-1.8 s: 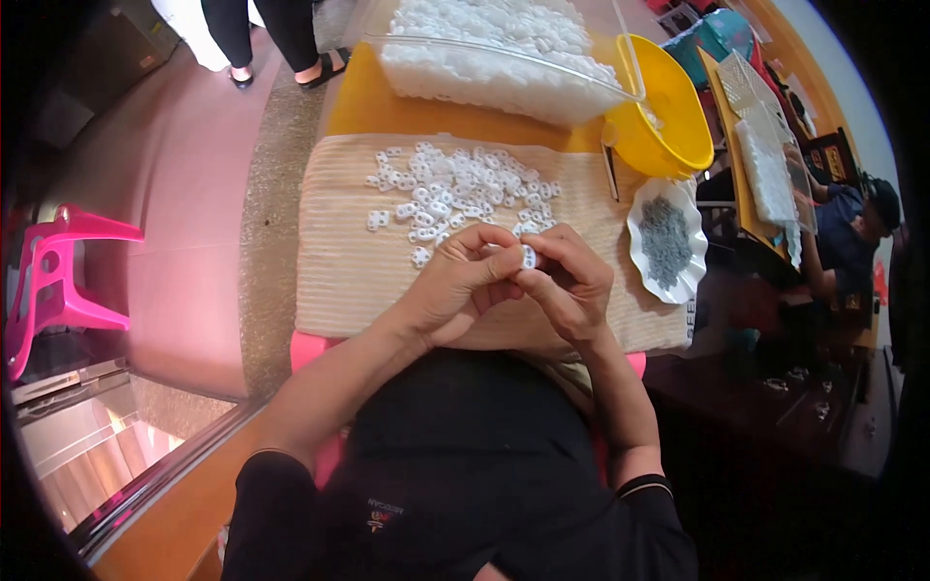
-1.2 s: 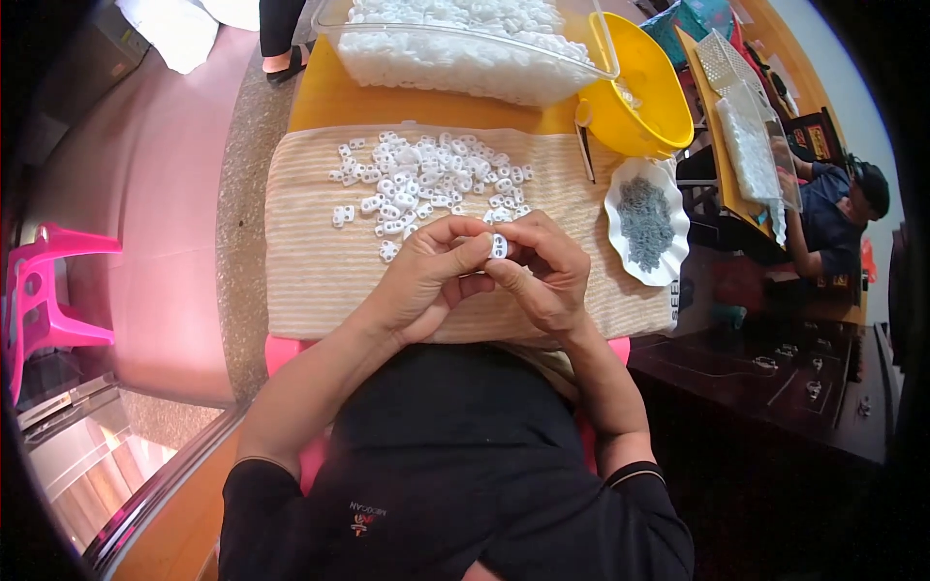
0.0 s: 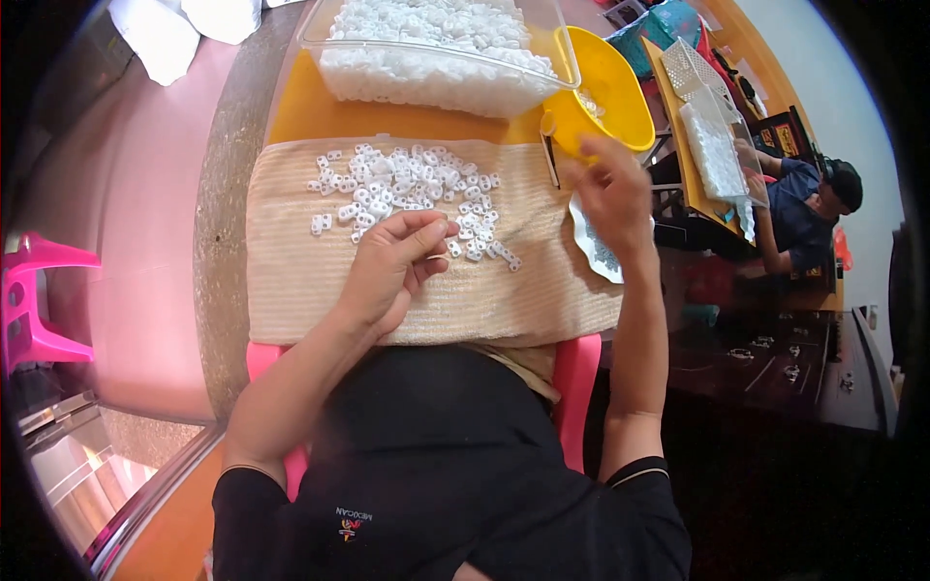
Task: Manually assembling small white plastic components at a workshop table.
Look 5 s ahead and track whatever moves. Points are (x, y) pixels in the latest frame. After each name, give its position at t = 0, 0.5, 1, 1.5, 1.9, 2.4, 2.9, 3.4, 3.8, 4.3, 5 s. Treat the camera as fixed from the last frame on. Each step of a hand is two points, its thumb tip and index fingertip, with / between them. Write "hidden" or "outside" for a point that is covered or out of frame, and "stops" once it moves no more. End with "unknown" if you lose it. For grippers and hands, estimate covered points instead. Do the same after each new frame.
small white plastic insert: hidden hidden hidden hidden hidden (474, 227) (472, 236) (470, 254) (472, 254) (473, 250) (474, 258)
left hand: (436, 225)/(441, 221) (440, 232)/(445, 225) (444, 232)/(447, 231) (450, 241)/(452, 236) (452, 241)/(454, 238) (451, 238)/(454, 236) (454, 242)/(456, 237) (459, 245)/(462, 242) (460, 246)/(472, 251) (460, 249)/(469, 256) (463, 249)/(467, 257)
right hand: (569, 173)/(579, 148) (506, 264)/(509, 253) (477, 255)/(478, 231) (480, 199)/(486, 188) (479, 199)/(483, 192) (485, 233)/(484, 221) (484, 244)/(486, 236) (475, 261)/(469, 244) (478, 260)/(475, 249) (481, 254)/(476, 248) (473, 264)/(472, 249)

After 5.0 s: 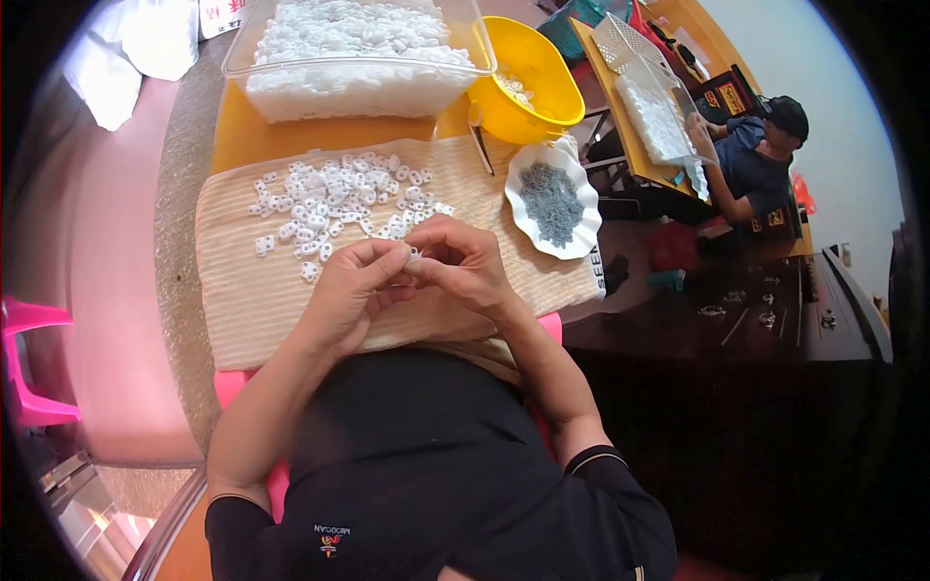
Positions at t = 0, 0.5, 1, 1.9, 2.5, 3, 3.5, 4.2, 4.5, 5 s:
small white plastic insert: (413, 254) (413, 259) (412, 262) (419, 268) stops
tiny metal spring: hidden hidden hidden hidden hidden (443, 251) (429, 263) stops
left hand: (400, 247)/(407, 255) (397, 247)/(404, 255) (400, 250)/(405, 258) (410, 258)/(411, 263) (410, 261)/(411, 263) (419, 268)/(419, 263) stops
right hand: (414, 261)/(410, 246) (412, 274)/(415, 255) (505, 226)/(505, 212) (539, 206)/(533, 196) (536, 207)/(539, 203) (452, 254)/(446, 256) (437, 265)/(434, 265) stops

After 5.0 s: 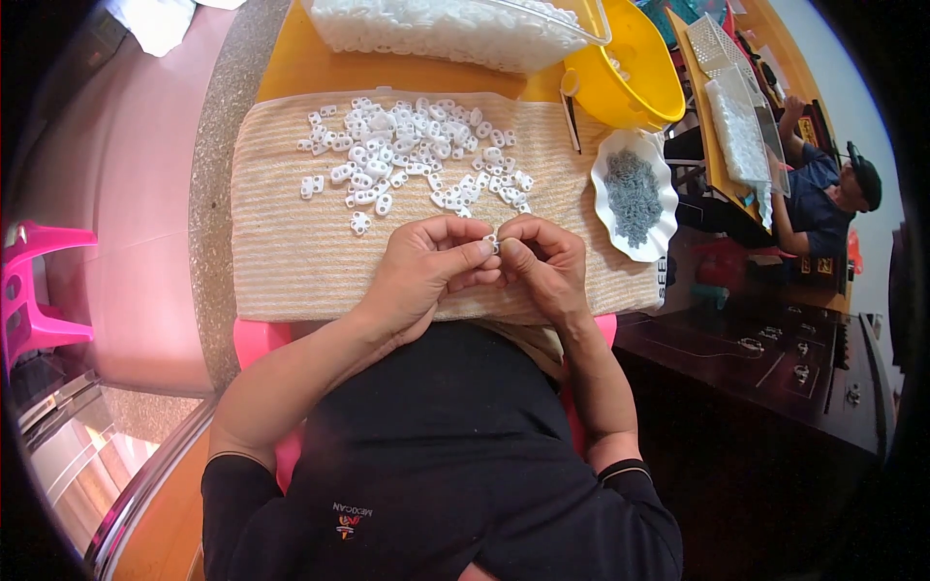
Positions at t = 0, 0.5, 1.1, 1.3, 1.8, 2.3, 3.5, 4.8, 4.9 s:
small white plastic insert: (493, 244) (488, 245) (490, 243) (490, 239) (485, 235) (488, 234) (475, 221) (465, 216) (464, 216)
tiny metal spring: (497, 243) (493, 244) (496, 240) (499, 236) hidden hidden hidden (474, 215) (474, 216)
white oval two-hole plastic housing: hidden hidden hidden (510, 137) (510, 144) (510, 151) (484, 213) (487, 205) (487, 204)
left hand: (484, 242)/(489, 235) (484, 245)/(487, 236) (484, 243)/(488, 235) (481, 239)/(484, 231) (478, 237)/(480, 226) (480, 236)/(481, 227) (463, 219)/(467, 211) (455, 222)/(456, 208) (454, 222)/(457, 209)
right hand: (505, 244)/(500, 244) (501, 245)/(495, 248) (504, 245)/(496, 245) (518, 233)/(508, 229) (510, 159)/(504, 145) (504, 167)/(510, 155) (492, 228)/(479, 199) stops

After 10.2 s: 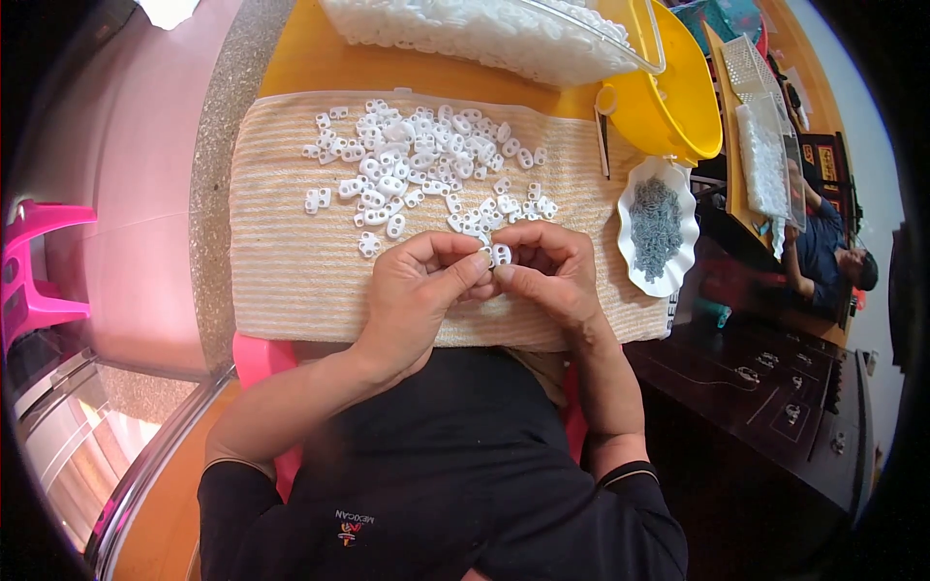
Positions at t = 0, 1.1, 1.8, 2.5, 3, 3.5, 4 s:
small white plastic insert: (485, 257) (487, 257) (489, 259) (495, 261) (502, 273) hidden hidden
white oval two-hole plastic housing: (501, 256) (500, 257) (500, 258) (506, 262) (513, 273) (513, 285) (510, 268)
left hand: (480, 258)/(482, 249) (482, 260)/(483, 254) (481, 260)/(482, 253) (488, 265)/(487, 254) (497, 274)/(486, 273) (503, 285)/(492, 285) (495, 264)/(492, 264)
right hand: (500, 276)/(495, 239) (503, 276)/(493, 238) (504, 278)/(493, 241) (510, 281)/(498, 243) (515, 296)/(501, 257) (510, 309)/(502, 268) (514, 283)/(508, 251)

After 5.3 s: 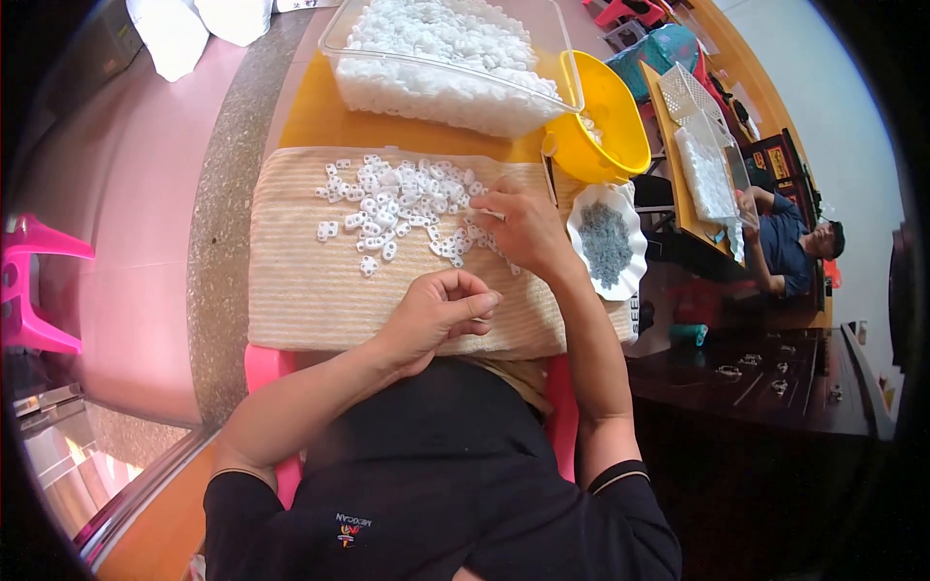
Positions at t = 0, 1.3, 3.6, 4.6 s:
small white plastic insert: hidden (481, 280) (490, 303) (503, 307)
left hand: (490, 298)/(489, 298) (472, 278)/(474, 276) (488, 307)/(487, 297) (492, 304)/(498, 304)
right hand: (489, 214)/(483, 201) (487, 286)/(480, 274) (597, 252)/(599, 246) (518, 309)/(519, 307)

